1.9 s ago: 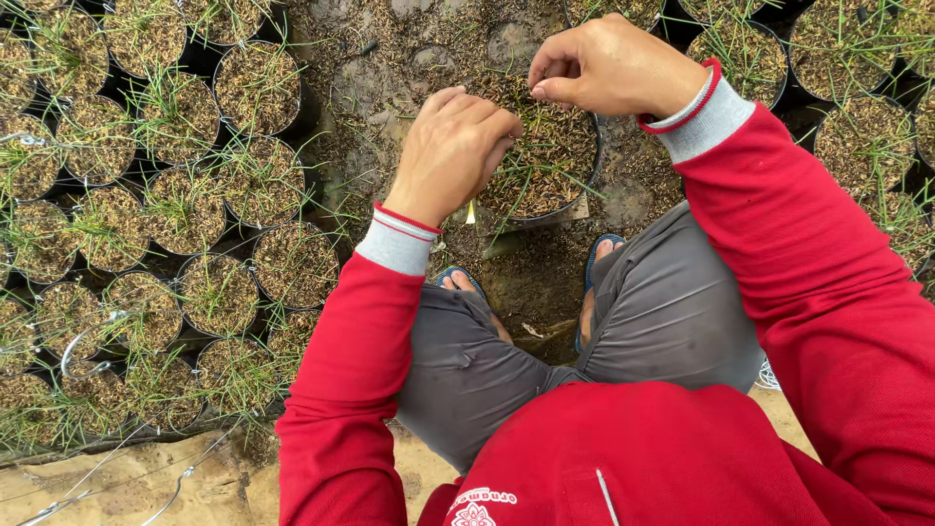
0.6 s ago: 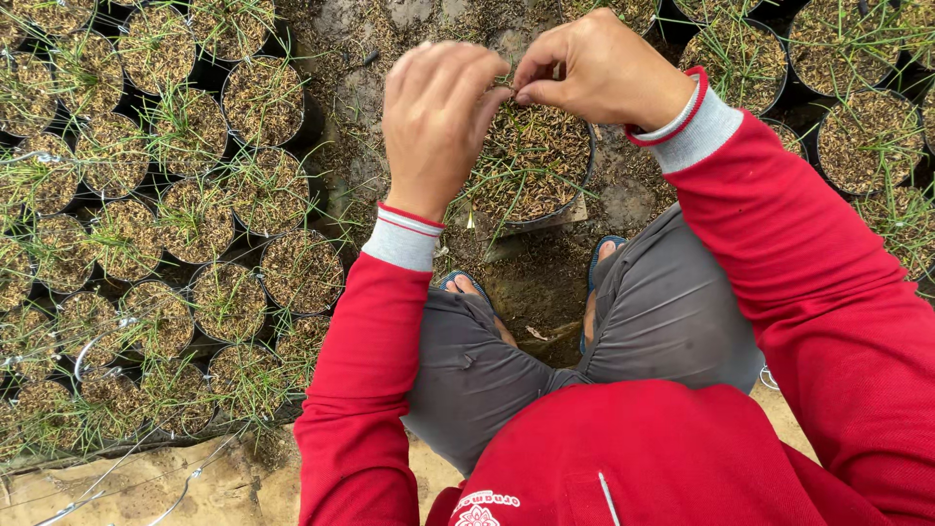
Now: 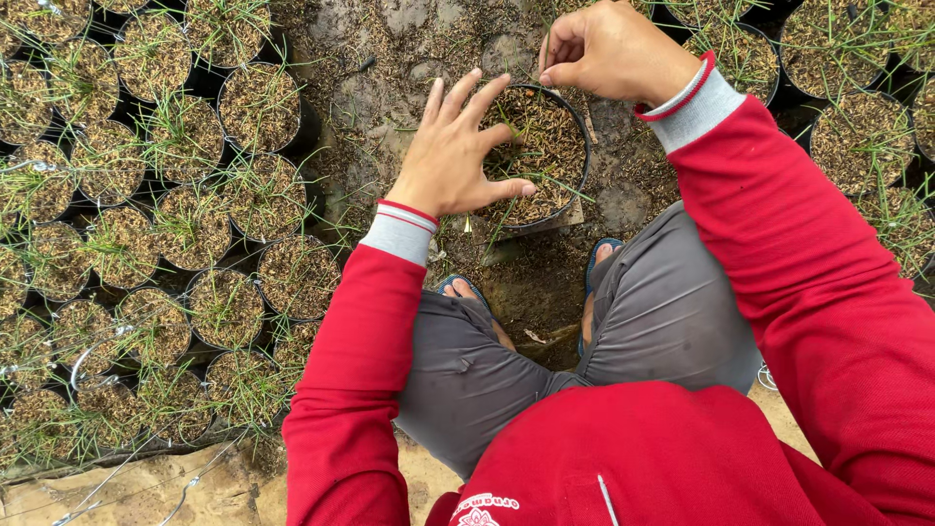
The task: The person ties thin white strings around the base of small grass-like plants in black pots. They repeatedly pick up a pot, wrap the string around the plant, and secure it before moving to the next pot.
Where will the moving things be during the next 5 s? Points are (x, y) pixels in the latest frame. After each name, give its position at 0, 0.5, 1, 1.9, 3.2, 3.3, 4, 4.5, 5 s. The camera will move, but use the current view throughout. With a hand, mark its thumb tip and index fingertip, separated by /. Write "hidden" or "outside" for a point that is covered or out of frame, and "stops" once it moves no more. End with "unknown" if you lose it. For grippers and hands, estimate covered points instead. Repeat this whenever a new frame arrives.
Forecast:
short green plant cutting: (535, 82) (522, 111) (520, 118) (508, 131) (500, 126) stops
long branched green plant cutting: hidden hidden hidden hidden hidden hidden (438, 192) (416, 79) (386, 82)
left hand: (532, 191)/(506, 139) (536, 200)/(510, 128) (540, 198)/(507, 139) (486, 147)/(483, 134) (439, 164)/(440, 142) (428, 163)/(432, 139) (440, 194)/(424, 197) (410, 95)/(417, 81) (386, 88)/(399, 77)
right hand: (547, 78)/(549, 69) (533, 108)/(536, 95) (528, 117)/(533, 103) (516, 133)/(513, 120) (533, 97)/(530, 78) (534, 93)/(532, 76) (536, 77)/(534, 68) (486, 105)/(476, 56) (590, 133)/(558, 130)

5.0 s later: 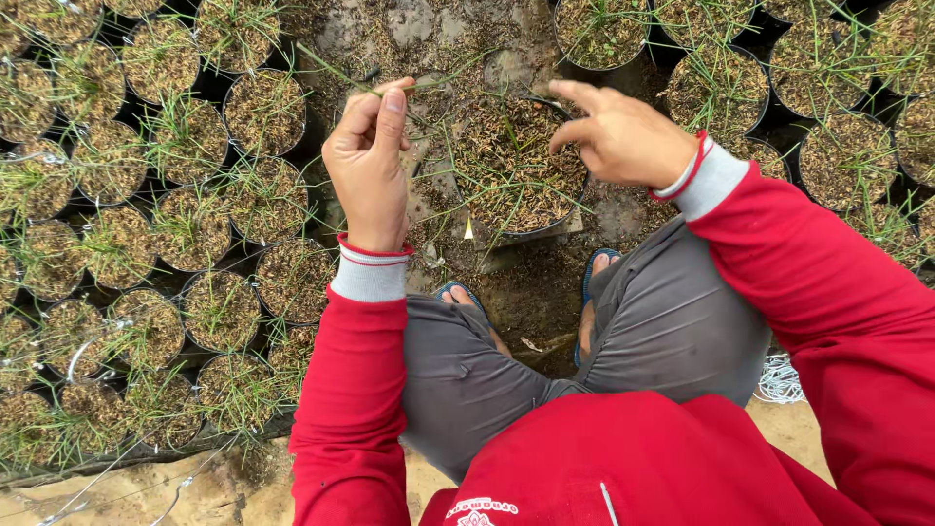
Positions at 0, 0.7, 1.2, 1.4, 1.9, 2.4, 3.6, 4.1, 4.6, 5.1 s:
long branched green plant cutting: (394, 92) (423, 91) (440, 94) (477, 97) (588, 108) (569, 140) (534, 136) (539, 145) (536, 147) (516, 140)
left hand: (395, 97)/(407, 87) (430, 97)/(443, 88) (454, 104)/(468, 90) (481, 103)/(504, 107) (461, 104)/(462, 72) (464, 113)/(463, 75) (539, 128)/(529, 80) (538, 127)/(532, 87) (540, 124)/(535, 80) (497, 112)/(487, 80)
right hand: (587, 147)/(556, 144) (571, 173)/(536, 166) (578, 135)/(551, 121) (526, 150)/(524, 107) (610, 117)/(605, 110) (580, 161)/(578, 149) (585, 141)/(581, 85) (548, 173)/(547, 157) (534, 189)/(546, 147) (561, 157)/(556, 139)

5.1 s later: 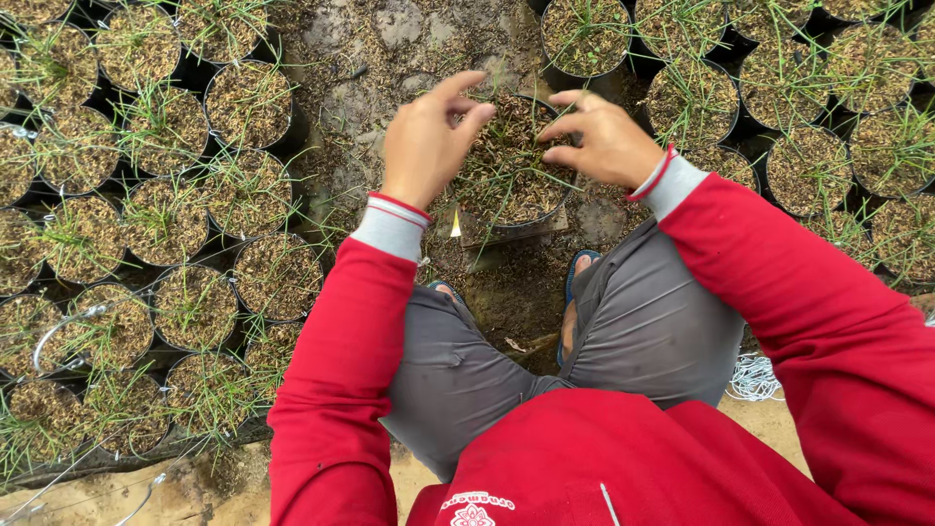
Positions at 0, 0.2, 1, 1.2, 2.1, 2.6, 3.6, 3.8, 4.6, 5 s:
thin forked green plant cutting: hidden hidden hidden hidden hidden hidden (463, 99) (459, 143) (478, 193) (488, 199)
left hand: (488, 113)/(478, 80) (420, 94)/(414, 111) (384, 239)/(397, 243) (370, 293)/(403, 290) (451, 174)/(451, 168) (478, 151)/(485, 145) (457, 109)/(457, 103) (454, 145)/(453, 134) (469, 221)/(469, 208) (472, 218)/(476, 208)
right hand: (550, 159)/(545, 141) (584, 112)/(584, 114) (671, 214)/(651, 217) (704, 204)/(666, 218) (799, 281)/(776, 275) (784, 275)/(759, 277) (722, 253)/(695, 244) (688, 227)/(676, 209) (535, 124)/(531, 111) (516, 177)/(507, 168)

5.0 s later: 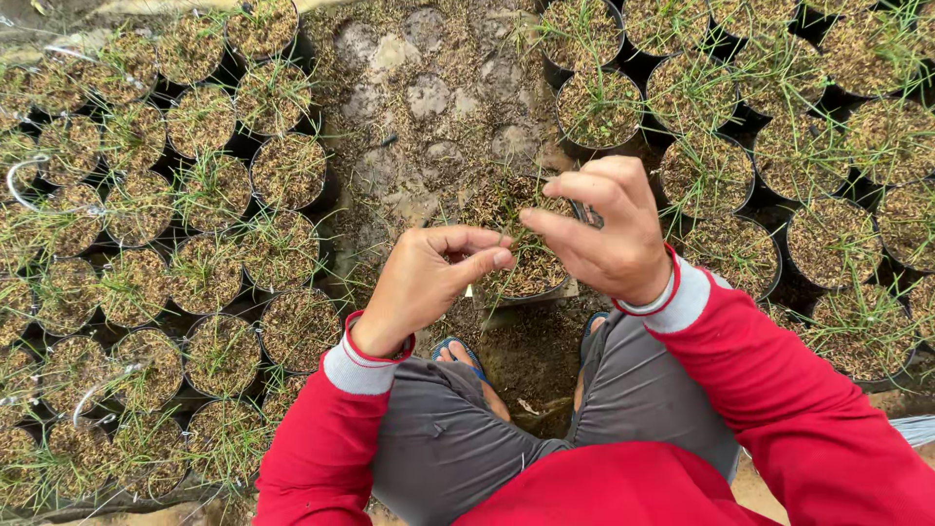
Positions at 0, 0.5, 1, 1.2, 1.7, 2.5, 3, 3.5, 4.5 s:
thin forked green plant cutting: (514, 238) (517, 202) (482, 164) (460, 151) (466, 155) (506, 168) (512, 168) (536, 192) (551, 201)
left hand: (498, 255)/(502, 245) (496, 204)/(489, 179) (489, 178)/(489, 172) (469, 167)/(463, 160) (477, 167)/(471, 163) (509, 183)/(506, 175) (518, 186)/(512, 176) (531, 200)/(521, 193) (548, 211)/(541, 200)
right hand: (543, 219)/(534, 211) (531, 214)/(539, 196) (592, 168)/(585, 156) (607, 171)/(595, 156) (633, 163)/(607, 152) (588, 235)/(540, 212) (582, 239)/(538, 219) (581, 237)/(546, 221) (587, 214)/(557, 201)

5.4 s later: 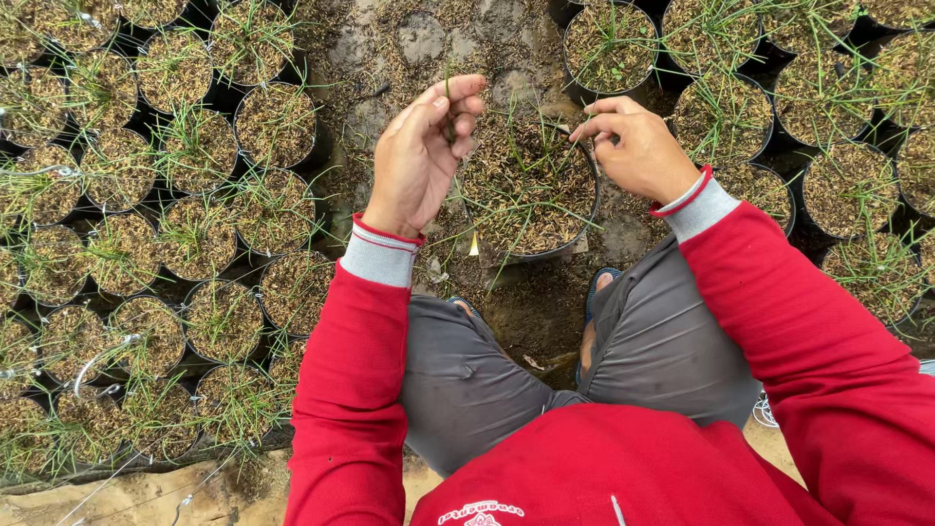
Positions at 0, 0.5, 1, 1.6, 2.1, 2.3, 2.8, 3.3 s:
small green stem piece: (449, 94) (457, 104) (470, 122) (480, 139) (477, 143) (476, 145) (492, 157) (507, 169)
left hand: (439, 97)/(474, 75) (451, 102)/(477, 89) (468, 121)/(484, 104) (483, 144)/(478, 135) (481, 146)/(475, 135) (481, 150)/(474, 139) (490, 164)/(486, 154) (501, 174)/(499, 160)
right hand: (602, 147)/(576, 139) (598, 146)/(576, 141) (599, 148)/(576, 148) (599, 141)/(581, 144) (507, 202)/(525, 184) (507, 203)/(524, 187) (511, 205)/(528, 189) (567, 148)/(553, 132)

